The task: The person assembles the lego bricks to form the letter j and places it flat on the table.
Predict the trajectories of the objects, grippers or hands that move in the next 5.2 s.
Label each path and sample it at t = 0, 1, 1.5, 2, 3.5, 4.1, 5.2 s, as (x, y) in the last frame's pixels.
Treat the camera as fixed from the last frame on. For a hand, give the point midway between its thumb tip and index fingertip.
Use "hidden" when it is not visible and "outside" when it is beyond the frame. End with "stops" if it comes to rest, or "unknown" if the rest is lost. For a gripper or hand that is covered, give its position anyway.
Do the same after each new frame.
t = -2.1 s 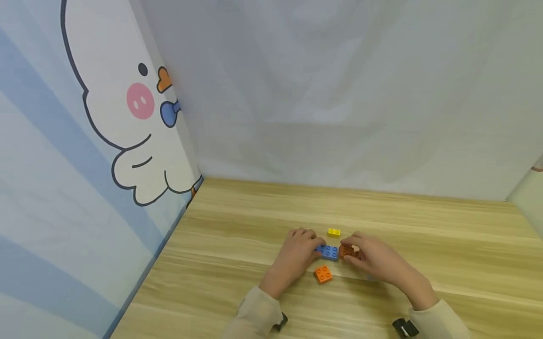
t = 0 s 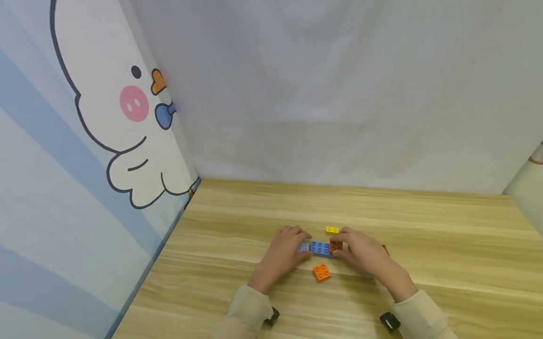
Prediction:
left hand: (307, 241) (302, 240) (305, 239) (309, 241) (315, 240) (328, 240) (326, 240)
right hand: (324, 242) (325, 242) (324, 242) (325, 243) (322, 245) (316, 269) (316, 264)

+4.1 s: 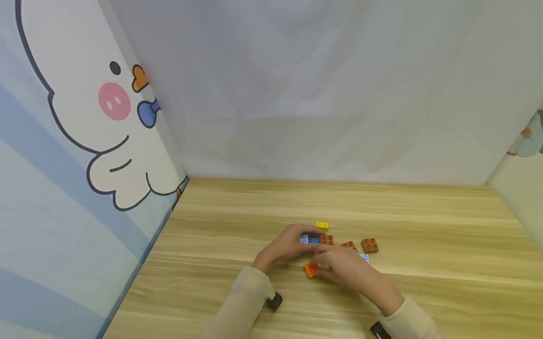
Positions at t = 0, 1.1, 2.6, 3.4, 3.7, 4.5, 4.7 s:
orange 2x2 brick: (311, 269) (314, 264) (328, 237) stops
right hand: (306, 265) (306, 260) (320, 234) stops

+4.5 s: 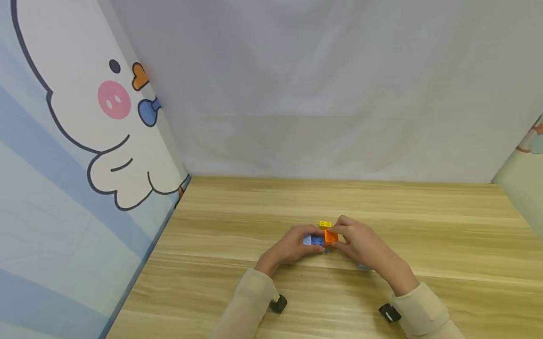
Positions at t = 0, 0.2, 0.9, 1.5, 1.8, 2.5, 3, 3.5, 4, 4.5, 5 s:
light blue 2x2 brick: (365, 266) (365, 266) (365, 266) (365, 266) (365, 266) (366, 262) (362, 258) (348, 244) (336, 234) (330, 233) (330, 233)
right hand: (323, 235) (323, 235) (323, 236) (345, 241) (356, 253) (355, 256) (351, 250) (340, 239) (330, 229) (324, 227) (324, 228)

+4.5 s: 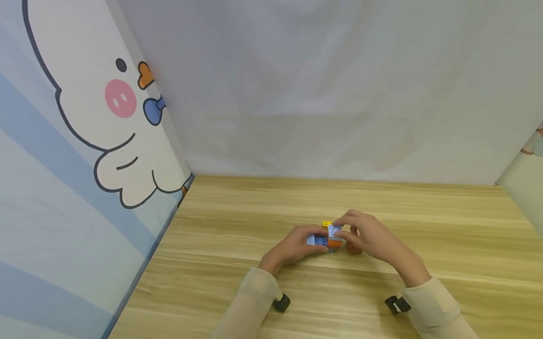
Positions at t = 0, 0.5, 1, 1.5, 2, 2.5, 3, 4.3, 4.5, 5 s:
brown 2x2 brick: (354, 248) (354, 248) (354, 248) (354, 248) (354, 248) (354, 248) (354, 246) (354, 241) (354, 239) (354, 233)
right hand: (328, 227) (328, 228) (329, 230) (328, 230) (328, 229) (341, 231) (347, 240) (346, 238) (346, 235) (347, 230)

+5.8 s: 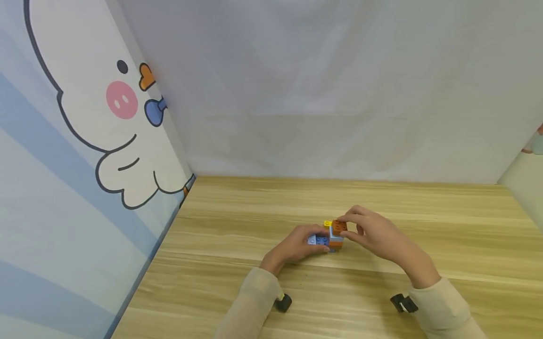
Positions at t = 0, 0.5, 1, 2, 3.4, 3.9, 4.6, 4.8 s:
brown 2x2 brick: hidden hidden hidden hidden (377, 245) (372, 237) (360, 225) (355, 223)
right hand: (332, 226) (330, 227) (330, 229) (340, 227) (366, 240) (361, 234) (349, 222) (345, 220)

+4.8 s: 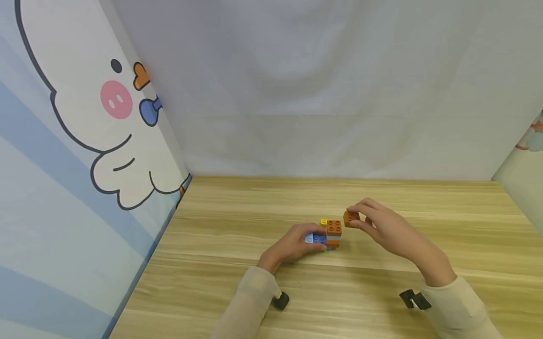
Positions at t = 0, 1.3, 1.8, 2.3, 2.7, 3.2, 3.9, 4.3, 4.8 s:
long blue 2x4 brick: (320, 241) (320, 240) (320, 240) (319, 240) (321, 242) (319, 244) (321, 256) (323, 262) (324, 265)
light blue 2x2 brick: (309, 239) (309, 238) (309, 238) (308, 238) (307, 237) (306, 239) (308, 246) (310, 252) (310, 255)
brown 2x2 brick: (333, 246) (332, 245) (332, 245) (333, 245) (333, 245) (331, 246) (334, 251) (336, 255) (336, 258)
brown 2x2 brick: (351, 218) (335, 221) (334, 223) (335, 222) (334, 223) (333, 223) (336, 218) (336, 224) (333, 229)
left hand: (322, 236) (323, 236) (322, 236) (323, 236) (316, 233) (304, 236) (305, 241) (307, 247) (306, 250)
right hand: (341, 216) (324, 221) (324, 221) (325, 221) (329, 222) (330, 225) (332, 218) (331, 221) (329, 225)

